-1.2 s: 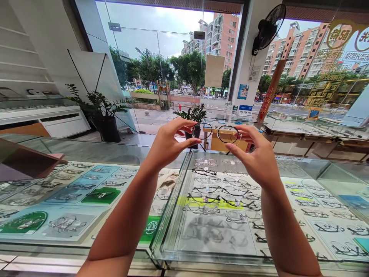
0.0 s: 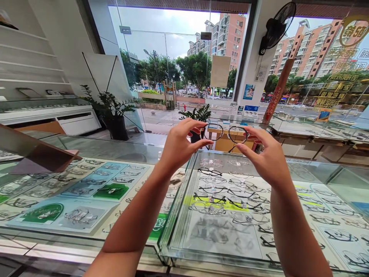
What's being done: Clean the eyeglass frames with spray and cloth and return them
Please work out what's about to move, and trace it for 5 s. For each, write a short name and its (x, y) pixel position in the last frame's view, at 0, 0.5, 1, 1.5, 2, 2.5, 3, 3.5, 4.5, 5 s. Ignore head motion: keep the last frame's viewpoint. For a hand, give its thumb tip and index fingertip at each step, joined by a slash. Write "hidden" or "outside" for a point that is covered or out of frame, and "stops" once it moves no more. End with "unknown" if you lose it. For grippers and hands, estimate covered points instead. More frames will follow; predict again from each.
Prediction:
black round-rimmed eyeglasses: (226, 133) (224, 133) (225, 131) (226, 129) (226, 128) (226, 128) (221, 126) (220, 129) (224, 129) (227, 135)
left hand: (215, 139)/(208, 126) (214, 142)/(206, 128) (214, 138)/(206, 127) (214, 137)/(208, 123) (219, 138)/(208, 122) (220, 139)/(208, 122) (217, 137)/(202, 117) (214, 139)/(200, 118) (217, 137)/(203, 119) (220, 144)/(211, 124)
right hand: (237, 144)/(241, 128) (237, 143)/(241, 127) (238, 143)/(241, 126) (239, 140)/(244, 124) (239, 140)/(243, 123) (239, 140)/(244, 123) (245, 135)/(247, 125) (248, 134)/(246, 129) (253, 131)/(249, 128) (249, 135)/(247, 130)

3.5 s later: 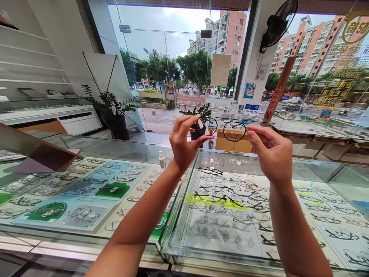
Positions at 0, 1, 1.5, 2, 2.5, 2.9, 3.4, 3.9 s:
black round-rimmed eyeglasses: (221, 129) (225, 128) (228, 134) (231, 143) (228, 147) (228, 145) (224, 139) (219, 145)
left hand: (214, 138)/(200, 117) (217, 136)/(203, 118) (221, 143)/(212, 123) (227, 151)/(223, 131) (225, 154)/(222, 129) (226, 148)/(217, 118) (229, 143)/(226, 147) (225, 147)/(222, 150)
right hand: (248, 133)/(247, 128) (254, 130)/(250, 127) (250, 134)/(248, 129) (234, 144)/(234, 147) (230, 148)/(231, 150) (229, 143)/(230, 146) (228, 141)/(226, 143) (232, 149)/(226, 150)

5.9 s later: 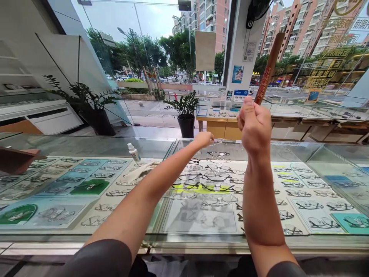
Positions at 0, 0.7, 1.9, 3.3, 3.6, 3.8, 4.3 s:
clear-framed eyeglasses: (217, 142) (176, 150) (181, 152) (190, 151) (191, 152) (192, 149) (182, 152)
small white spray bottle: (134, 152) (134, 152) (134, 152) hidden (132, 154) (136, 154) (153, 159)
left hand: (216, 140)/(212, 140) (173, 155)/(176, 156) (178, 158)/(179, 159) (145, 142)/(133, 137) (142, 153)/(133, 148) (143, 151)/(140, 149) (152, 144)/(162, 162)
right hand: (243, 99)/(236, 122) (182, 158)/(184, 162) (184, 161)/(182, 156) (181, 160)/(181, 156) (183, 158)/(183, 156) (186, 156)/(185, 155) (174, 161)/(173, 166)

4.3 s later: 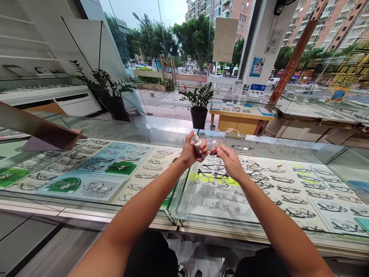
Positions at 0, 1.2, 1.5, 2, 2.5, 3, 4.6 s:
clear-framed eyeglasses: (223, 140) (222, 139) (223, 138) (224, 138) (226, 138) (226, 138) (213, 148)
small white spray bottle: (197, 144) (207, 152) (207, 151) (177, 133) (171, 139) stops
left hand: (196, 130)/(200, 148) (216, 151)/(209, 159) (216, 149)/(209, 158) (182, 135)/(181, 134) (177, 140)/(171, 134) (188, 158)/(184, 153) unknown
right hand: (217, 148)/(211, 153) (222, 144)/(215, 148) (222, 144)/(215, 148) (224, 142)/(217, 146) (224, 143)/(217, 146) (223, 143)/(216, 146) (211, 151)/(205, 159)

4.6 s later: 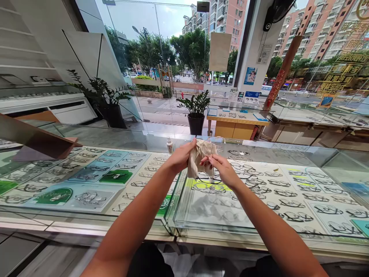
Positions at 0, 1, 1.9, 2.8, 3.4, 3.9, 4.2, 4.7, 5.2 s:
clear-framed eyeglasses: (210, 154) (209, 152) (209, 152) (218, 147) (217, 147) (218, 148) (233, 138) (226, 145) (217, 152)
beige cleaning cloth: hidden (202, 159) (210, 155) (212, 167) (212, 168) (210, 168) (209, 160) (178, 160) (167, 163)
right hand: (208, 157)/(203, 164) (208, 158)/(201, 167) (209, 157)/(202, 166) (222, 147)/(215, 151) (220, 148)/(212, 150) (222, 148)/(215, 149) (234, 141)/(227, 143) (232, 147)/(227, 154) (223, 156)/(222, 166)

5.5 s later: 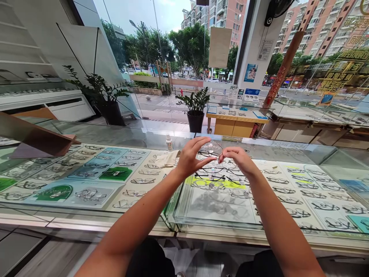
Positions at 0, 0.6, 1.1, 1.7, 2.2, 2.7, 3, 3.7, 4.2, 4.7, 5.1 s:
clear-framed eyeglasses: (215, 149) (214, 143) (210, 139) (210, 142) (212, 143) (212, 143) (212, 143) (216, 146) (215, 148) (217, 150) (218, 149)
left hand: (216, 159)/(212, 140) (207, 147)/(194, 134) (206, 143)/(194, 135) (208, 146)/(195, 135) (209, 147)/(198, 135) (209, 146)/(199, 135) (208, 145)/(197, 132) (217, 155)/(208, 136) (217, 156)/(207, 140) (217, 157)/(206, 145) (214, 153)/(202, 143)
right hand: (222, 153)/(221, 159) (241, 135)/(239, 145) (227, 143)/(228, 140) (229, 141)/(228, 144) (231, 141)/(230, 143) (231, 142)/(231, 143) (233, 142)/(232, 141) (221, 147)/(220, 150) (222, 148)/(221, 152) (224, 148)/(222, 152) (231, 140)/(224, 146)

